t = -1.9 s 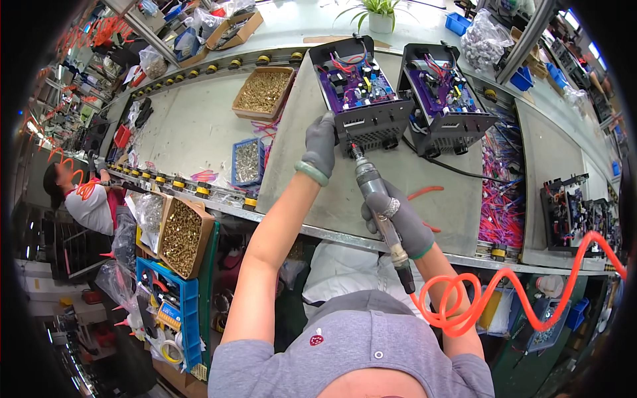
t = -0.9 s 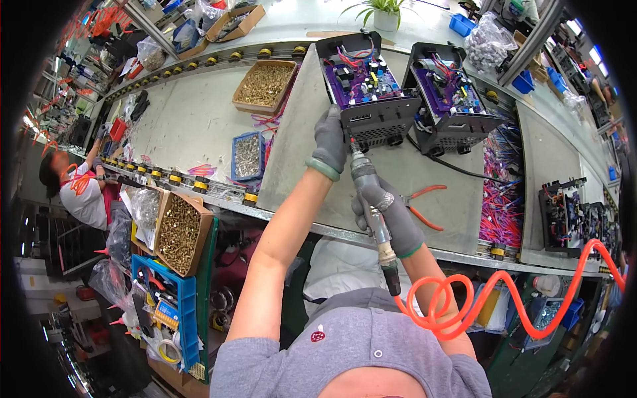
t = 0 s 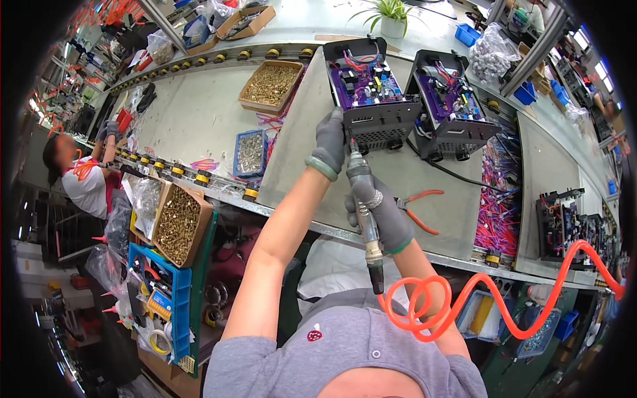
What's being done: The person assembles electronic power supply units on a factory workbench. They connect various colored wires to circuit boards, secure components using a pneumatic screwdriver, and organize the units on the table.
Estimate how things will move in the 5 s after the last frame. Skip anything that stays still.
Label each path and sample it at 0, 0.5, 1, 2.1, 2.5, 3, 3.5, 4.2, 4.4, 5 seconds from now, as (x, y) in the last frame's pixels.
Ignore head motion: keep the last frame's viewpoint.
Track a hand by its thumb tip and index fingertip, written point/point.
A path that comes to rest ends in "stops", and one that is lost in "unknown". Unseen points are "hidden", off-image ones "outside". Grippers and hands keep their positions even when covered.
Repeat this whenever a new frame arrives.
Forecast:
pneumatic screwdriver with orange coiled hose: (365, 206) (360, 206) (360, 206) (402, 244) (396, 249) (396, 251) (399, 250) (396, 250) (396, 252) (418, 248)
left hand: (338, 108)/(351, 110) (338, 109)/(350, 110) (340, 110)/(352, 111) (339, 110)/(354, 113) (349, 120)/(359, 120) (340, 116)/(352, 120) (357, 174)/(355, 167) (341, 178)/(342, 175) (345, 176)/(346, 174) (394, 161)/(391, 177)
right hand: (358, 183)/(350, 179) (354, 185)/(346, 179) (354, 184)/(346, 178) (398, 236)/(385, 227) (392, 242)/(380, 235) (392, 240)/(381, 241) (395, 236)/(379, 236) (394, 236)/(379, 236) (389, 249)/(380, 237) (413, 249)/(403, 222)

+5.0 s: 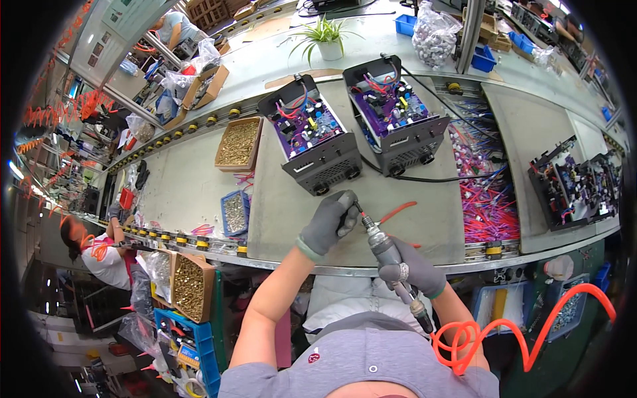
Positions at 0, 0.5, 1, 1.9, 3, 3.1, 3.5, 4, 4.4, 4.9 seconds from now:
pneumatic screwdriver with orange coiled hose: (393, 269) (397, 256) (391, 257) (393, 214) (393, 210) (394, 209) (392, 214) (394, 281) (404, 274) (408, 274)
left hand: (352, 190)/(354, 206) (355, 185)/(359, 197) (346, 182)/(351, 195) (352, 135)/(344, 136) (357, 137)/(346, 137) (357, 136)/(346, 137) (354, 124)/(346, 113) (340, 208)/(338, 203) (344, 201)/(349, 199) (359, 197)/(369, 208)
right hand: (383, 273)/(377, 246) (384, 268)/(386, 239) (377, 262)/(374, 236) (380, 209)/(383, 204) (382, 199)/(378, 198) (383, 196)/(379, 197) (384, 209)/(376, 200) (384, 292)/(382, 275) (396, 286)/(392, 266) (411, 281)/(393, 266)

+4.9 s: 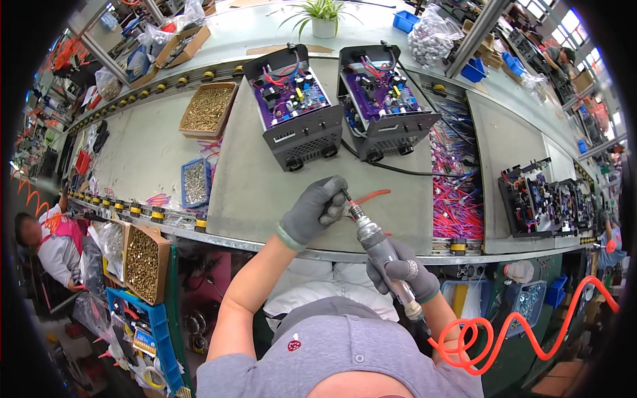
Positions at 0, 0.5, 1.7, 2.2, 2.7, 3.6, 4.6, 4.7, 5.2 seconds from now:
pneumatic screwdriver with orange coiled hose: (385, 262) (399, 255) (396, 207) (394, 206) (393, 207) (383, 259) (391, 265) (392, 265) (408, 273)
left hand: (337, 178)/(345, 190) (361, 174)/(364, 185) (356, 114)/(364, 122) (355, 115)/(366, 122) (358, 114)/(368, 120) (293, 216)/(290, 211) (342, 186)/(349, 202) (347, 184)/(352, 201) (365, 205)/(366, 215)
right hand: (393, 268)/(367, 252) (398, 261)/(382, 237) (390, 205)/(384, 194) (385, 198)/(382, 189) (385, 196)/(380, 186) (376, 264)/(369, 249) (391, 285)/(371, 257) (388, 285)/(373, 255) (409, 283)/(388, 265)

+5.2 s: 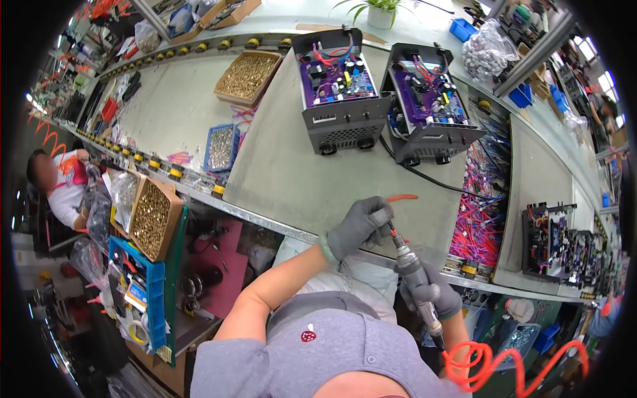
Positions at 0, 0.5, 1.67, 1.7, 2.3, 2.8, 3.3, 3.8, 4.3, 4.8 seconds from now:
pneumatic screwdriver with orange coiled hose: (417, 286) (467, 247) (473, 212) (473, 211) (475, 213) (471, 209) (474, 227) (505, 334) (527, 323) hidden
open black power supply unit with purple circuit board: (340, 92) (340, 92) (340, 92) (340, 92) (340, 92) (340, 92) (340, 92) (340, 92) (337, 87) (292, 100)
left hand: (391, 207)/(389, 217) (471, 148)/(473, 132) (480, 137)/(462, 129) (481, 137)/(463, 130) (479, 137)/(461, 131) (479, 137)/(460, 129) (493, 135)/(501, 118) (290, 111)/(282, 98) (319, 130)/(306, 113) (233, 98)/(246, 95)
right hand: (417, 295)/(399, 273) (460, 244)/(458, 225) (464, 211)/(461, 199) (465, 212)/(461, 200) (469, 206)/(465, 202) (464, 201)/(461, 197) (471, 218)/(469, 204) (520, 346)/(520, 339) (534, 324)/(539, 316) (541, 258)/(549, 252)

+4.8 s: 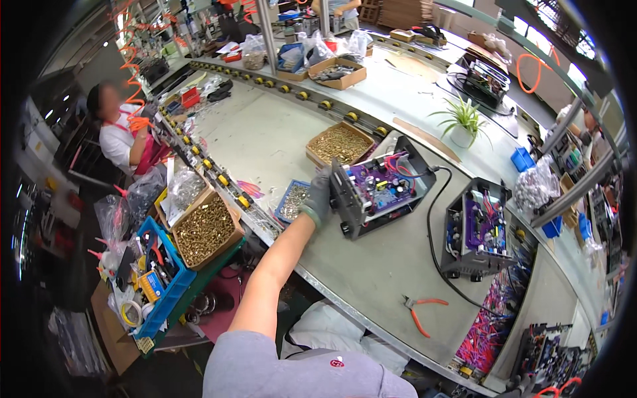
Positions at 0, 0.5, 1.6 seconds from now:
left hand: (328, 164)/(339, 166) (341, 198)/(335, 171) (358, 204)/(343, 171)
right hand: (529, 368)/(537, 365) (511, 315)/(518, 310) (456, 311)/(475, 296)

